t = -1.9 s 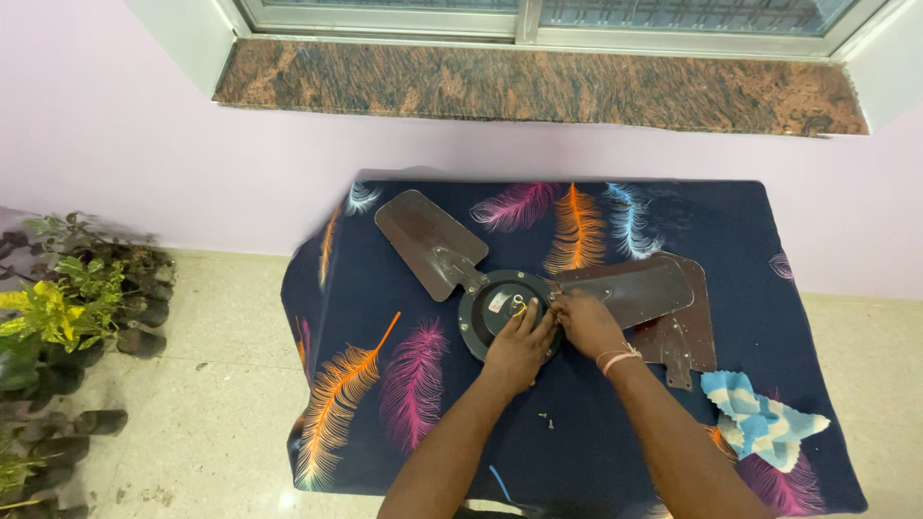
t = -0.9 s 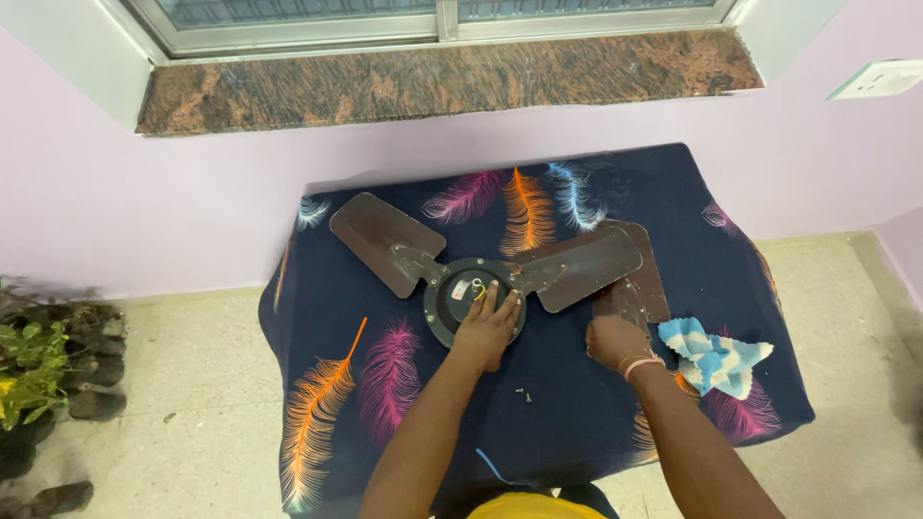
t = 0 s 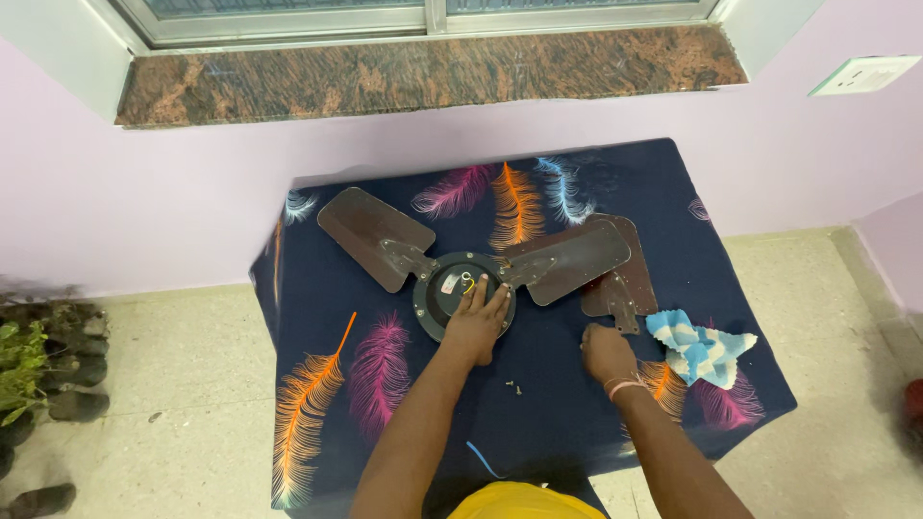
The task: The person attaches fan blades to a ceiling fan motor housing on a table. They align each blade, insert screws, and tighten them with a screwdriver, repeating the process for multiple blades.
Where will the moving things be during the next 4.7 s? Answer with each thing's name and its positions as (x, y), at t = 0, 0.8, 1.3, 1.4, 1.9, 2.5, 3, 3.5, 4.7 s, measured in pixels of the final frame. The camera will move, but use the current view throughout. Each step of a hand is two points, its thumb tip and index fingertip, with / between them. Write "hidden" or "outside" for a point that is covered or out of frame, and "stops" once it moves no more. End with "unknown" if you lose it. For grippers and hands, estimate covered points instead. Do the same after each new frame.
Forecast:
brown fan blade: (571, 259) (571, 259) (571, 259) (571, 259) (571, 259) (594, 279) (598, 296) (600, 290) (603, 319)
small screwdriver: (586, 343) (588, 393) (605, 394) (606, 390) (574, 372) (541, 265) (528, 258) (526, 255) (518, 267)
left hand: (480, 349)/(508, 294) (482, 343)/(507, 293) (478, 351)/(505, 296) (479, 353)/(506, 295) (479, 347)/(507, 293) (491, 324)/(508, 292) (499, 328)/(510, 298) (500, 327)/(511, 299) (497, 334)/(506, 303)
right hand: (582, 344)/(587, 340) (513, 396)/(507, 384) (530, 383)/(526, 373) (532, 384)/(529, 374) (553, 338)/(541, 315) (529, 254)/(541, 232) (522, 253)/(531, 232) (524, 252)/(530, 230) (515, 266)/(519, 243)

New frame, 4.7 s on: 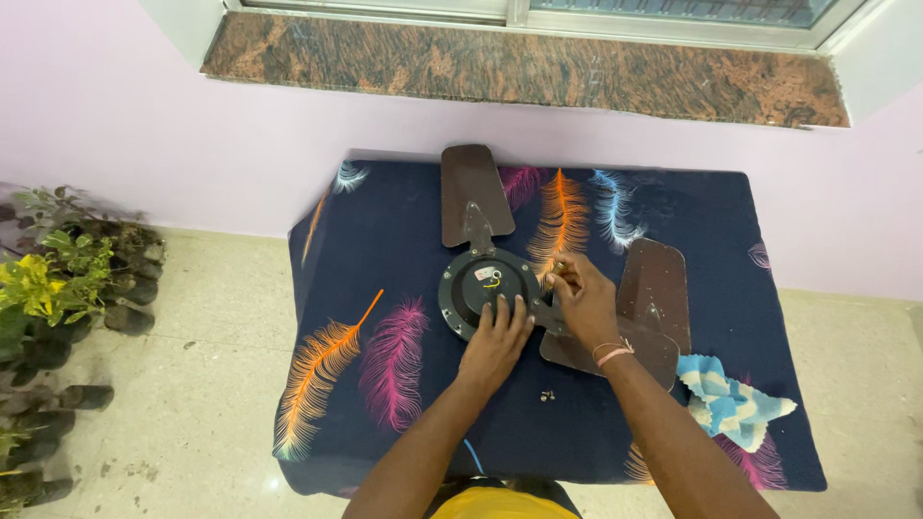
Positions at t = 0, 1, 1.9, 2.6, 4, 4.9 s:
brown fan blade: (629, 350) (633, 348) (633, 348) (633, 348) (595, 355) (587, 347)
left hand: (515, 342)/(531, 312) (516, 336)/(529, 311) (514, 341)/(528, 314) (519, 337)/(528, 311) (548, 343)/(536, 347) (551, 342)/(539, 340)

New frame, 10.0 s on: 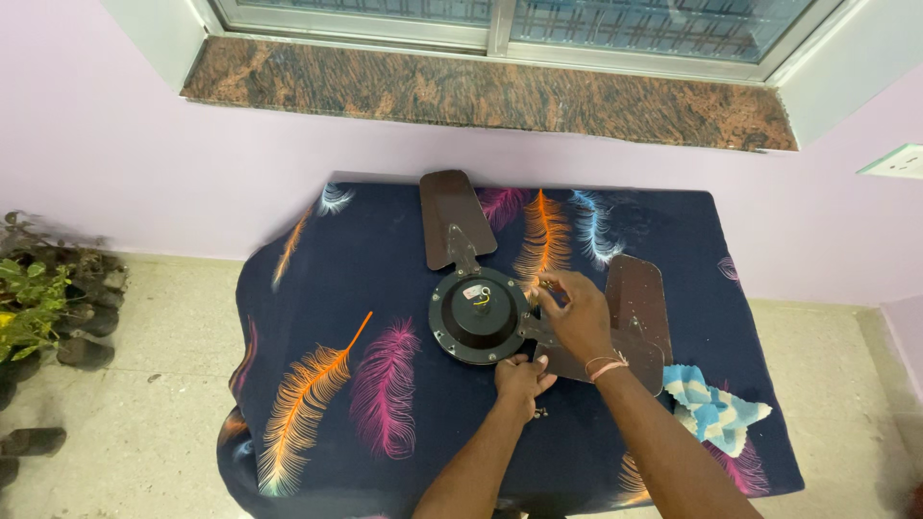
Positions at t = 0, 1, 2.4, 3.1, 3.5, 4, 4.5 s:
brown fan blade: (580, 362) (579, 363) (580, 363) (612, 358) stops
small screwdriver: (537, 294) (535, 296) (536, 295) (598, 347) (585, 338) (585, 342) (598, 361)
right hand: (537, 292)/(543, 277) (536, 289)/(540, 278) (539, 291)/(539, 273) (524, 313)/(529, 305) (515, 313)/(523, 316) (519, 318)/(522, 316) (529, 322)/(527, 312)

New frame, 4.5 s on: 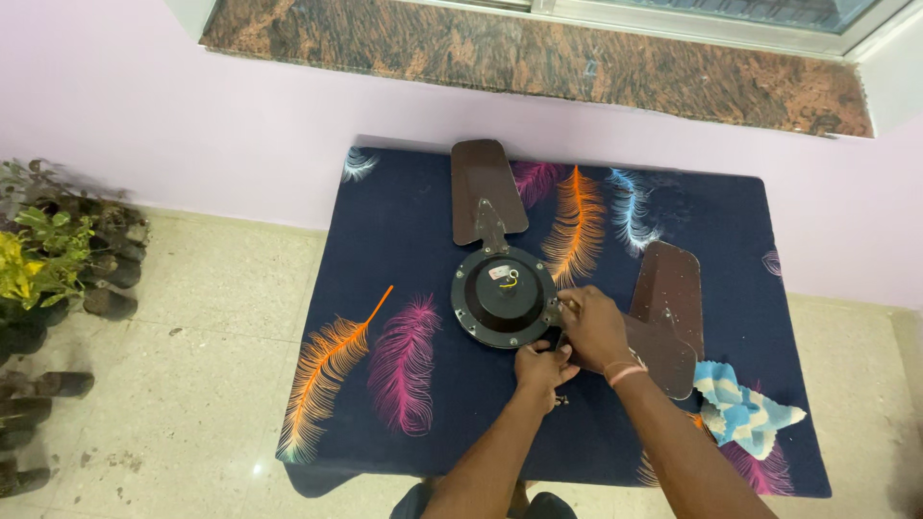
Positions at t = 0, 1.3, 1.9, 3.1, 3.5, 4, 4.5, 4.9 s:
brown fan blade: (645, 352) (642, 348) (714, 351) (710, 283) (683, 312) (679, 311) (673, 285) (656, 293)
small screwdriver: (635, 356) (610, 468) (767, 516) (719, 379) (664, 439) (700, 396) (678, 418) (688, 426)
left hand: (568, 347)/(556, 343) (576, 350)/(561, 344) (636, 368)/(628, 351) (726, 320)/(677, 293) (670, 323)/(638, 313) (659, 328)/(635, 314) (642, 319)/(640, 322) (636, 334)/(623, 340)
right hand: (563, 310)/(562, 298) (605, 382)/(602, 384) (761, 393)/(750, 402) (706, 363)/(706, 357) (682, 371)/(679, 373) (683, 371)/(685, 383) (690, 354)/(684, 347) (680, 351)/(675, 357)

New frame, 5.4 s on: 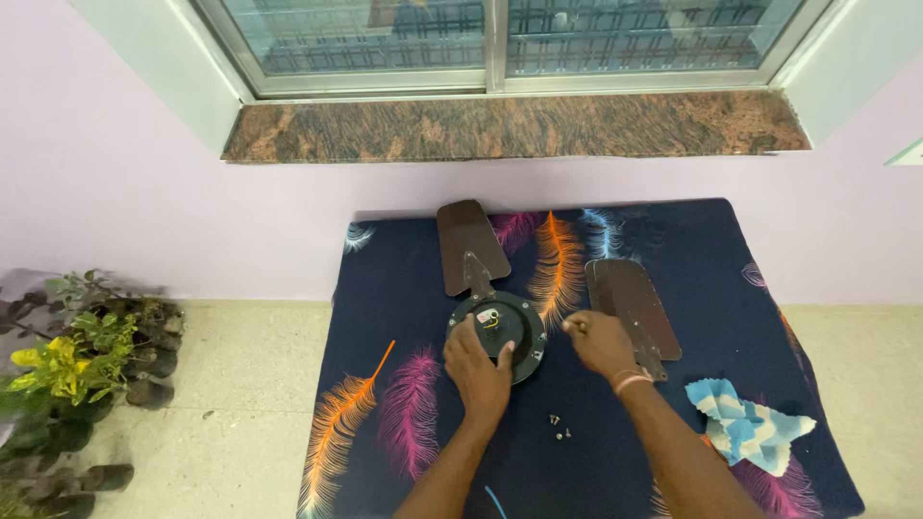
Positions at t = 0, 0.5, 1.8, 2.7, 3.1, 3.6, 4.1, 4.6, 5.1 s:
round black fan motor housing: (496, 337) (489, 341) (467, 342) (474, 336) (471, 339) (468, 334) (462, 330) (452, 331) (452, 331)
small screwdriver: (581, 327) (583, 354) (527, 430) (533, 422) (526, 434) (525, 426) (557, 375) (512, 300) (507, 310)
left hand: (505, 350)/(468, 321) (456, 359)/(448, 343) (440, 308)/(451, 287) (436, 325)/(432, 310) (428, 338)/(430, 324) (424, 340)/(428, 327) (451, 344)/(431, 300) (477, 363)/(446, 311) (476, 359)/(443, 306)
right hand: (566, 326)/(567, 326) (525, 324)/(523, 316) (489, 370)/(496, 378) (505, 356)/(503, 363) (500, 363)/(503, 369) (500, 358)/(504, 361) (531, 322)/(536, 306) (505, 297)/(509, 275) (505, 305)/(508, 285)

